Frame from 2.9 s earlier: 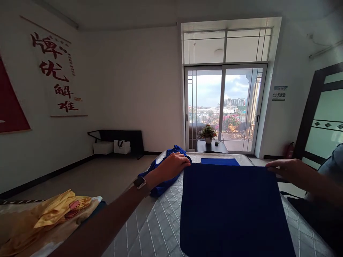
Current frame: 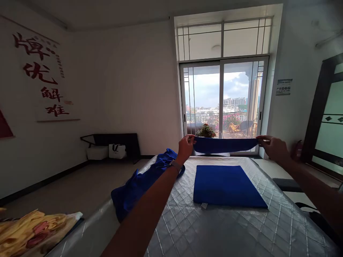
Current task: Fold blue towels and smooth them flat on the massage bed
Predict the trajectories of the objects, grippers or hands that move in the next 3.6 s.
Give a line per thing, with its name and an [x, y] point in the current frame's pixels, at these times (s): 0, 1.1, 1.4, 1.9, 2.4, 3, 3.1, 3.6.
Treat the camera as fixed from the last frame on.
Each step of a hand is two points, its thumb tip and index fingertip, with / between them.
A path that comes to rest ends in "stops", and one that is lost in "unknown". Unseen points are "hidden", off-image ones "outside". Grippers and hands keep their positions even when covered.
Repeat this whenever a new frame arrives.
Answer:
folded blue towel: [225, 145] [225, 183] [225, 156] [236, 187] [226, 151] [226, 188] stops
left hand: [194, 138]/[196, 137] [197, 195]/[201, 194] [197, 149]/[198, 148] [195, 143]/[196, 141] [196, 140]/[196, 139] [196, 206]/[199, 207] [196, 207]/[199, 207] [199, 208]/[202, 205]
right hand: [258, 139]/[256, 139] [262, 200]/[255, 199] [258, 149]/[255, 148] [270, 142]/[270, 140] [258, 140]/[258, 139] [267, 212]/[263, 209] [267, 213]/[263, 210] [261, 214]/[257, 207]

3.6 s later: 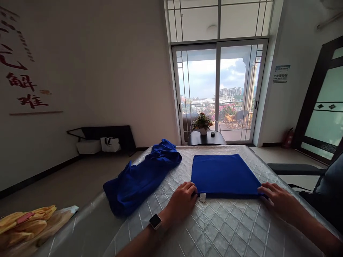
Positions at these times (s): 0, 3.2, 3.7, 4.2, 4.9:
blue towel with white tag: [134, 186] outside hidden [165, 251] [175, 253]
left hand: [196, 195]/[200, 192] [104, 182]/[130, 172] unknown

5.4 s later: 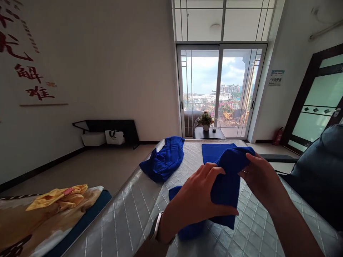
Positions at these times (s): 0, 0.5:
left hand: [236, 209]/[227, 175] [200, 162]/[202, 159]
right hand: [245, 153]/[242, 153] [259, 152]/[262, 139]

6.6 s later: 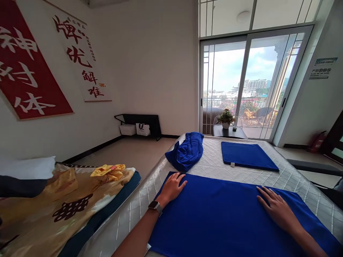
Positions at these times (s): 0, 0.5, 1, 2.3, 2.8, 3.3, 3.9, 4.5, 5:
left hand: [186, 180]/[186, 174] [182, 181]/[180, 173] [180, 180]/[178, 172] [176, 179]/[175, 171] [175, 180]/[175, 171] [176, 180]/[175, 172] [176, 181]/[175, 173] [176, 180]/[176, 171] [177, 179]/[176, 171]
right hand: [258, 197]/[256, 186] [284, 209]/[280, 201] [283, 196]/[282, 186] [292, 204]/[290, 192] [294, 209]/[292, 196] unknown

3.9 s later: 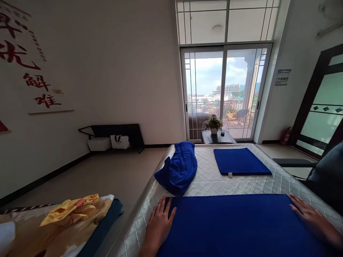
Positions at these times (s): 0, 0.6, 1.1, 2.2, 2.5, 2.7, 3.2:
left hand: [173, 210]/[170, 198] [174, 209]/[171, 196] [174, 207]/[171, 196] [173, 207]/[171, 196] [173, 206]/[171, 195] [174, 213]/[173, 201] outside/[175, 254]
right hand: [291, 208]/[288, 196] [291, 207]/[288, 195] [293, 208]/[287, 196] [283, 207]/[280, 195] [283, 207]/[280, 196] [285, 208]/[281, 195] outside/[209, 233]

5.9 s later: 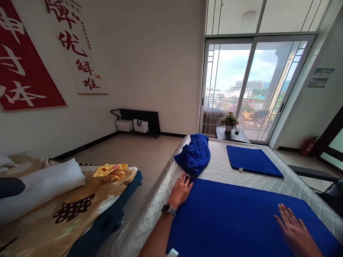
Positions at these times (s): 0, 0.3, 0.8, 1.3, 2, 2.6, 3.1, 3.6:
right hand: [266, 218]/[262, 203] [200, 193]/[202, 183] [210, 190]/[213, 181] [259, 197]/[261, 188] [292, 206]/[294, 197] [291, 208]/[292, 198] [246, 197]/[246, 187] [228, 195]/[230, 185]

